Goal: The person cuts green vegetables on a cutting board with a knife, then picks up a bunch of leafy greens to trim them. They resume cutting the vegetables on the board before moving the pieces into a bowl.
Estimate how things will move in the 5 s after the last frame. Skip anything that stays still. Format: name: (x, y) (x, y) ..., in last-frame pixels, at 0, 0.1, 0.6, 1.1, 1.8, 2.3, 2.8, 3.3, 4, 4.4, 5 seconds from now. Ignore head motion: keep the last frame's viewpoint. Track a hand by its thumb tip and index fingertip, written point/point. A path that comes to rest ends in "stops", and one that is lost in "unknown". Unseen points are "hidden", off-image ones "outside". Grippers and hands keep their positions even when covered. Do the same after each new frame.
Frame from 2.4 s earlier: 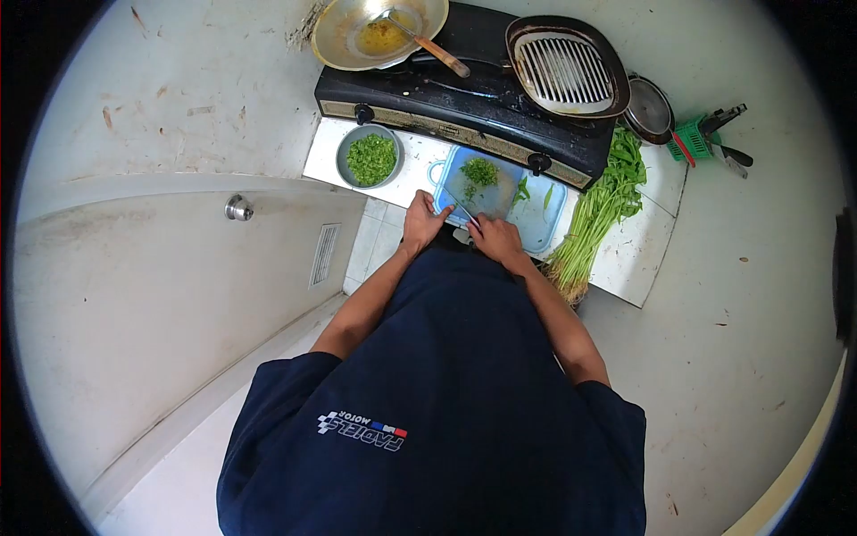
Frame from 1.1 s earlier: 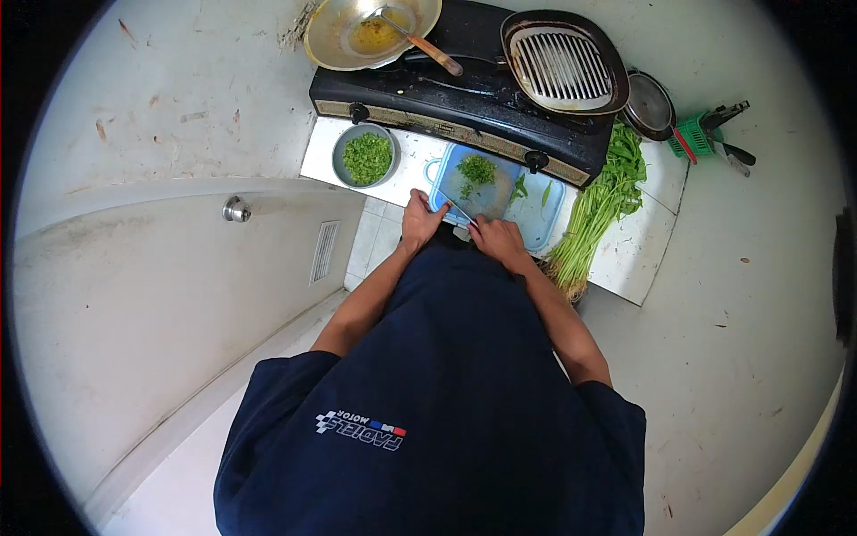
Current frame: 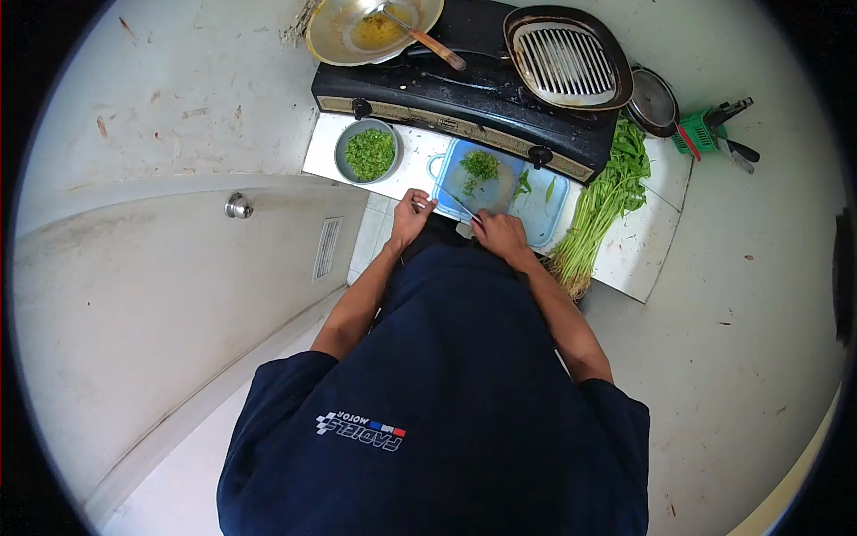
red-handled kitchen knife: (466, 209) (472, 203) (464, 209) (482, 192) (488, 198) (490, 207) (496, 181) (489, 186) (479, 204) (511, 234) (547, 252)
left hand: (436, 202)/(426, 197) (433, 202)/(425, 198) (425, 190)/(422, 187) (457, 199)/(463, 179) (469, 202)/(479, 179) (442, 191)/(448, 165) (441, 179)/(452, 156) (452, 176)/(477, 158) (456, 167)/(473, 155) (496, 176)/(506, 173) (516, 189)/(528, 190)
right hand: (473, 222)/(484, 221) (477, 216)/(488, 216) (473, 225)/(484, 220) (491, 210)/(502, 210) (496, 217)/(505, 210) (499, 223)/(512, 219) (504, 196)/(518, 197) (488, 202)/(505, 204) (476, 225)/(489, 234) (505, 252)/(511, 263) (542, 272)/(547, 276)

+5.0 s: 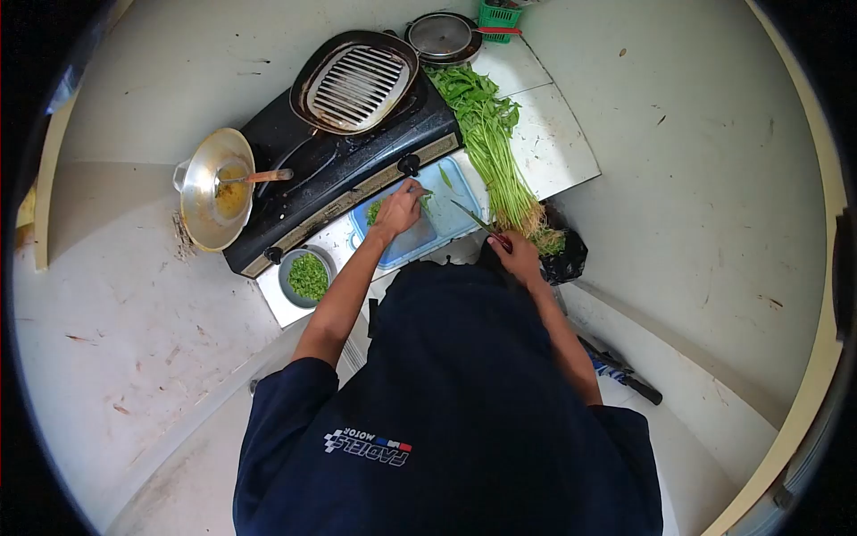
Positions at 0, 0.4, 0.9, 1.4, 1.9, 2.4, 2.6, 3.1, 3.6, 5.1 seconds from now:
red-handled kitchen knife: (481, 222) (491, 216) (504, 224) (508, 227) (486, 148) (448, 154) (431, 168) (394, 174) (369, 188) (394, 245)
small leafy green sprig: (426, 200) (431, 194) (449, 188) (453, 195) (458, 203) (444, 216) (440, 233) (407, 230) (373, 236) (379, 240)
narrow green leaf: (445, 177) (445, 177) (450, 185) (457, 195) (465, 208) (454, 223) (446, 241) hidden hidden hidden
left hand: (416, 204)/(425, 195) (428, 196)/(433, 192) (446, 192)/(454, 183) (445, 188)/(445, 185) (463, 192)/(462, 189) (443, 213)/(446, 213) (438, 230)/(442, 231) (408, 231)/(411, 226) (364, 241)/(368, 235) (376, 256)/(377, 244)
right hand: (491, 240)/(500, 238) (501, 233)/(510, 231) (506, 234)/(514, 235) (509, 238)/(514, 241) (476, 180)/(474, 180) (445, 197)/(441, 181) (436, 213)/(430, 197) (400, 219)/(397, 203) (365, 228)/(368, 215) (401, 254)/(416, 249)

